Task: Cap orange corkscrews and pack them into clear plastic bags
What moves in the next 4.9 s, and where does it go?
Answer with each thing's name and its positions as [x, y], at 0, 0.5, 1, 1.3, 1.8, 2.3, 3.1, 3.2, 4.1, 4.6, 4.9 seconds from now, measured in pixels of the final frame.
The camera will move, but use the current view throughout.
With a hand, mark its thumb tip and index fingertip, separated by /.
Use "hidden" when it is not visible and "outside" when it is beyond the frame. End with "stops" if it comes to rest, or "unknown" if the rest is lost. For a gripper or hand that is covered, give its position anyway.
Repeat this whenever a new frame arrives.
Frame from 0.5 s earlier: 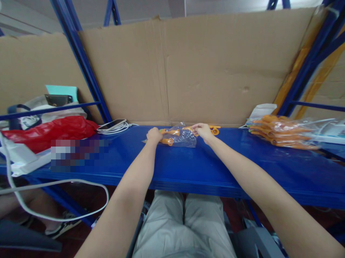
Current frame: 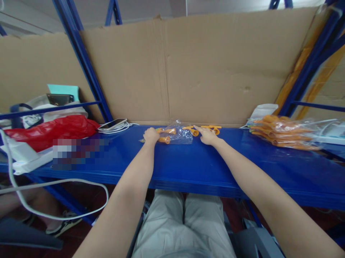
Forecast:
clear plastic bag with printed header: [170, 135] [170, 134] [170, 135] [170, 134] [170, 134] [173, 137] [174, 140] stops
orange corkscrew: [161, 140] [161, 139] [161, 139] [162, 140] [162, 140] [164, 141] [168, 143] [168, 143] [165, 146] stops
orange corkscrew: [191, 130] [196, 133] [197, 135] [198, 135] [196, 132] [189, 136] [189, 135] [189, 135] [192, 134] [190, 132] [190, 132]
left hand: [161, 133]/[154, 132] [160, 132]/[154, 133] [160, 133]/[154, 133] [160, 132]/[154, 133] [161, 133]/[155, 132] [167, 133]/[159, 134] [175, 130]/[178, 131] [175, 130]/[177, 132] [173, 128]/[174, 134] [176, 127]/[178, 130] [180, 127]/[182, 127]
right hand: [203, 137]/[194, 127] [200, 137]/[193, 132] [201, 135]/[195, 134] [202, 135]/[194, 135] [199, 133]/[195, 132] [191, 136]/[192, 137] [193, 136]/[193, 137] [193, 136]/[193, 137] [196, 135]/[195, 136] [193, 133]/[192, 135] [192, 132]/[191, 134]

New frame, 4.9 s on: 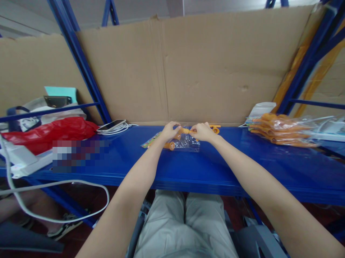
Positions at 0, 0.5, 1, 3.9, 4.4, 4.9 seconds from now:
orange corkscrew: [165, 145] [165, 145] [165, 146] [173, 143] stops
left hand: [179, 127]/[181, 127] [180, 126]/[182, 128] [179, 123]/[181, 125] [173, 129]/[173, 128] [174, 129]/[175, 127] [175, 130]/[177, 128]

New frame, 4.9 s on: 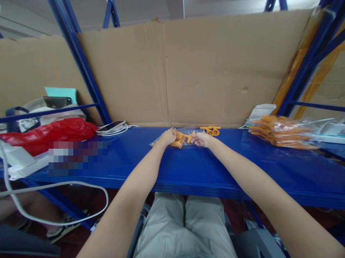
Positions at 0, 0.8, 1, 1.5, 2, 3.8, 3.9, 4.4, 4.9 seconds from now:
orange corkscrew: [184, 136] [185, 136] [184, 136] [182, 134] [182, 135] [180, 135] [180, 135] [178, 133] [176, 132]
left hand: [175, 131]/[177, 130] [176, 131]/[175, 127] [175, 131]/[175, 127] [175, 131]/[175, 127] [175, 131]/[175, 127] [177, 134]/[178, 136] [176, 134]/[176, 136] [170, 133]/[171, 135] [170, 132]/[170, 135]
right hand: [191, 136]/[190, 137] [190, 141]/[190, 137] [188, 143]/[188, 137] [188, 140]/[187, 137] [185, 140]/[186, 136] [188, 139]/[183, 136] [190, 136]/[186, 134] [212, 133]/[207, 129] [216, 134]/[214, 133]

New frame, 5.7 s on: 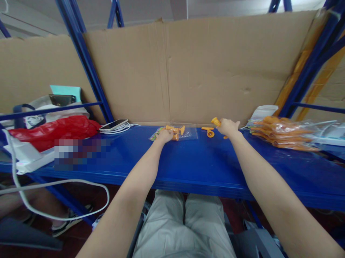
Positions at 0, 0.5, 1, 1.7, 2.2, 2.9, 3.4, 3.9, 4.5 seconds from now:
clear plastic bag with printed header: [175, 133] [180, 135] [184, 135] [185, 136] [183, 136] [181, 136] [179, 135] [179, 135] [184, 136]
orange corkscrew: [172, 138] [177, 140] [180, 140] [180, 140] [179, 140] [176, 139] [174, 138] [174, 138] [178, 140]
orange corkscrew: [176, 130] [182, 131] [187, 131] [186, 131] [184, 132] [182, 131] [180, 130] [180, 130] [183, 132]
orange corkscrew: [220, 126] [202, 136] [200, 134] [189, 136] [187, 137] [182, 136] [181, 135] [181, 135] [185, 138]
orange corkscrew: [209, 131] [209, 131] [209, 131] [209, 131] [209, 131] [209, 133] [217, 134] [199, 133] [191, 134]
left hand: [172, 131]/[173, 134] [178, 134]/[180, 134] [178, 129]/[179, 130] [177, 127]/[176, 128] [175, 128]/[173, 128] [170, 131]/[169, 128] [167, 129]/[165, 130] [167, 127]/[167, 131] [171, 127]/[171, 131]
right hand: [217, 127]/[219, 125] [202, 139]/[199, 136] [198, 137]/[197, 135] [199, 133]/[196, 131] [197, 139]/[197, 139] [212, 136]/[205, 132] [218, 135]/[216, 134] [201, 136]/[200, 135] [196, 136]/[195, 137]

